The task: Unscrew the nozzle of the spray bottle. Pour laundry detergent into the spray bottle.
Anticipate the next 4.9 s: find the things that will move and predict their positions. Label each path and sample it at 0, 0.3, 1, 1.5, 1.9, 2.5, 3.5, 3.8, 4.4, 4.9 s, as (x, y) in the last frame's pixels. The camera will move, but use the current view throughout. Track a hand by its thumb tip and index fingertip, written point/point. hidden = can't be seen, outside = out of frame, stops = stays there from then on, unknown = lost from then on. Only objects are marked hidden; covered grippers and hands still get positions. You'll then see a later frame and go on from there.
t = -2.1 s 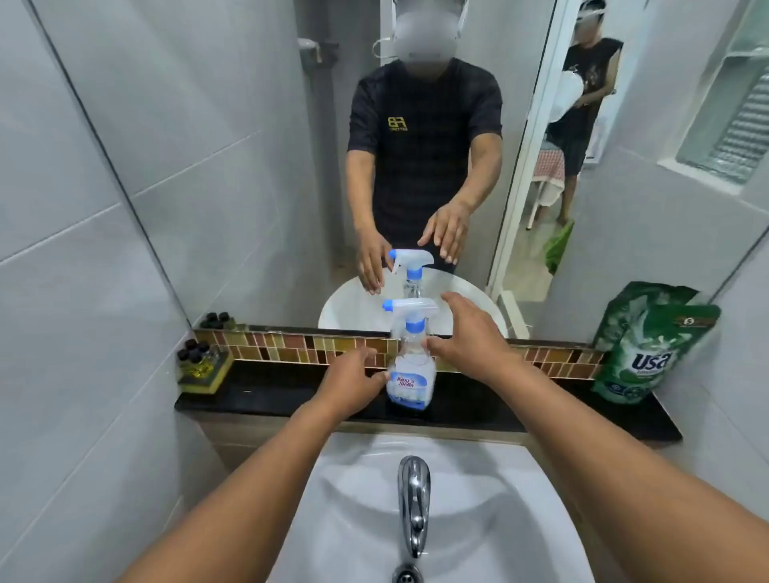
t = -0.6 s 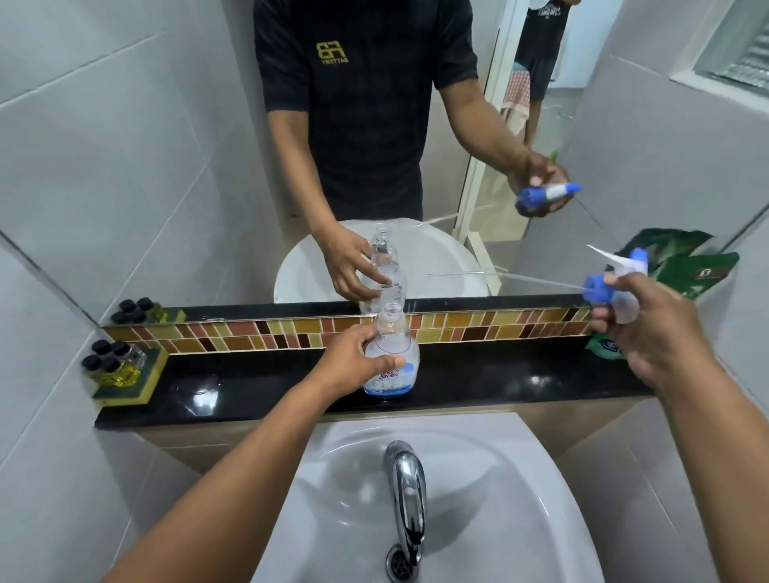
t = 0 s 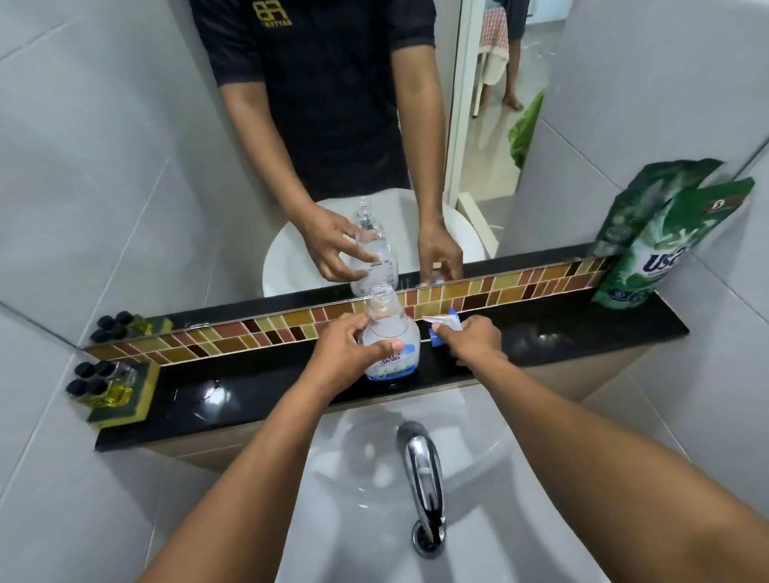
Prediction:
green detergent refill pouch: (664, 249) (664, 249) (664, 249) (700, 258) (604, 273) (509, 259) (504, 244) (503, 237) (509, 228) (511, 216)
left hand: (404, 344)/(388, 323) (411, 351)/(394, 325) (666, 216)/(656, 213) (716, 208)/(721, 222) (646, 197)/(629, 211) (396, 244)/(381, 255) (384, 276)/(364, 293) (383, 279)/(359, 297) (390, 279)/(360, 293) (389, 276)/(359, 292)
right hand: (436, 325)/(456, 334) (451, 320)/(472, 321) (677, 327)/(671, 325) (672, 331)/(658, 337) (629, 343)/(623, 350) (612, 302)/(620, 309) (629, 237)/(634, 254) (639, 217)/(641, 238) (663, 188)/(659, 210) (673, 167)/(667, 188)

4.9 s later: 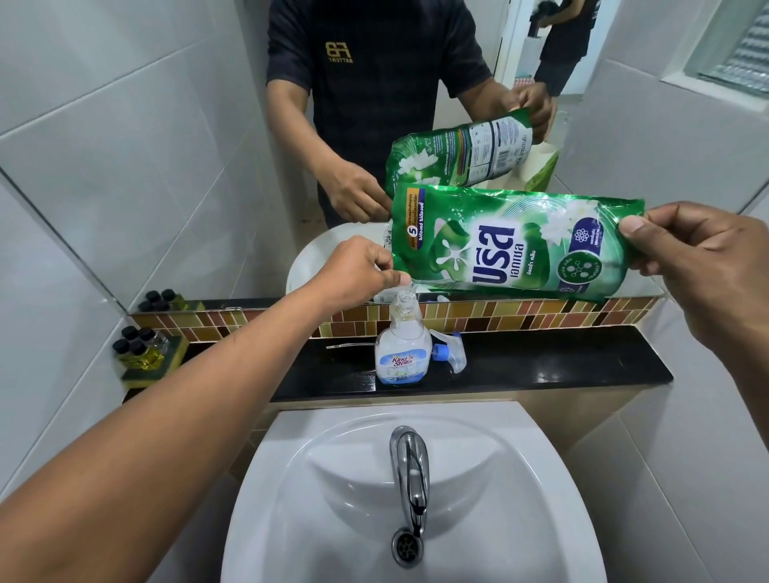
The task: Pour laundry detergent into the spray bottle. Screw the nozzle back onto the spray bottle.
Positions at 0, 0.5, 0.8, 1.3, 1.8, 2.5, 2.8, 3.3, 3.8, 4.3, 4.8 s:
green detergent refill pouch: (511, 243) (510, 237) (510, 233) (506, 226) (504, 227) (504, 250) (502, 267) (501, 312) (639, 298) (653, 300) (652, 301)
left hand: (406, 282)/(380, 289) (406, 280)/(382, 290) (405, 279)/(383, 290) (404, 277)/(383, 288) (404, 279)/(379, 289) (401, 289)/(381, 300) (397, 289)/(374, 298) (439, 274)/(433, 280) (642, 247)/(634, 251) (655, 251)/(648, 249) (425, 352)/(427, 353)
right hand: (630, 213)/(624, 228) (636, 203)/(629, 220) (636, 190)/(629, 209) (645, 169)/(627, 191) (638, 169)/(623, 190) (618, 226)/(617, 238) (608, 269)/(606, 287) (570, 368)/(566, 372) (633, 345)/(634, 344) (635, 349)/(634, 346) (486, 364)/(493, 363)

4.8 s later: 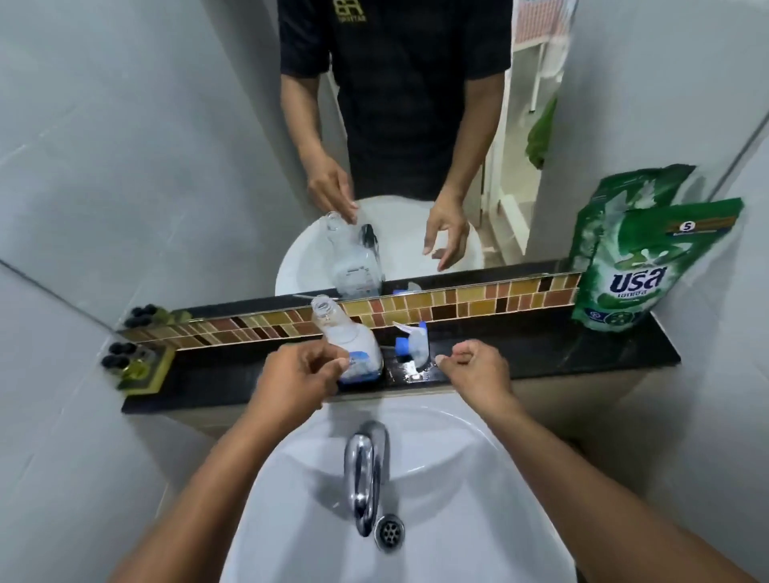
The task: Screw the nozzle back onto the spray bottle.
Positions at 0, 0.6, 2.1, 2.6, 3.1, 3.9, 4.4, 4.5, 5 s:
clear spray bottle with blue label: (352, 344) (326, 348) (335, 349) (298, 351) (252, 402) (181, 499) (175, 503) (170, 505) (147, 530)
white and blue spray nozzle: (415, 345) (429, 324) (318, 288) (312, 269) (190, 267) (90, 337) (78, 341) (72, 341) (15, 370)
left hand: (343, 360)/(345, 360) (336, 361)/(325, 331) (347, 376)/(343, 348) (335, 379)/(334, 347) (297, 436)/(302, 378) (252, 503)/(260, 429) (247, 502)/(254, 429) (245, 503)/(252, 432) (229, 526)/(239, 449)
right hand: (439, 359)/(453, 356) (403, 330)/(432, 332) (317, 321)/(317, 287) (308, 330)/(312, 302) (195, 304)/(186, 252) (97, 421)/(70, 338) (74, 427)/(75, 336) (73, 426)/(67, 341) (34, 466)/(5, 363)

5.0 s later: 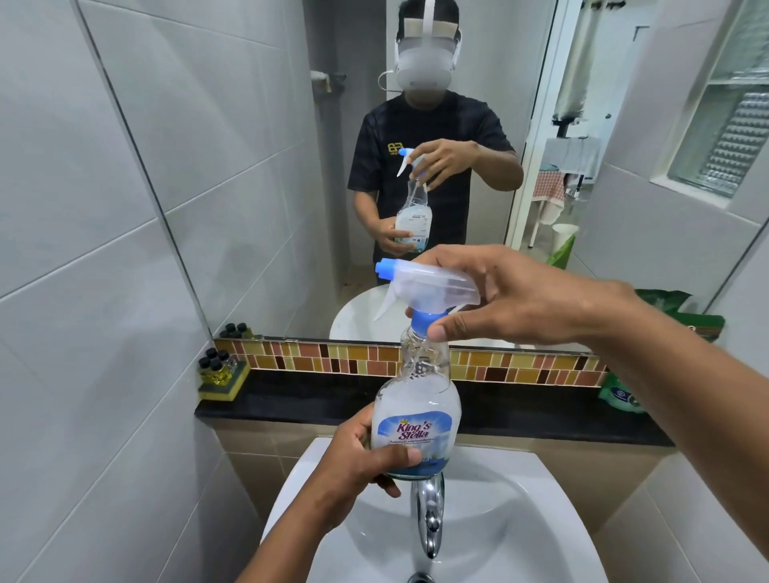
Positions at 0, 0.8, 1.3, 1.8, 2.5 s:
clear spray bottle with blue label: (417, 414) (408, 455) (333, 425) (273, 363) (259, 366)
white and blue spray nozzle: (427, 288) (417, 316) (320, 304) (271, 303) (243, 317)
left hand: (418, 453)/(411, 409) (417, 506)/(400, 457) (331, 461)/(327, 427) (269, 388)/(272, 364) (247, 396)/(242, 386)
right hand: (429, 335)/(406, 288) (408, 373)/(396, 314) (299, 355)/(304, 293) (274, 387)/(281, 360) (270, 390)/(290, 362)

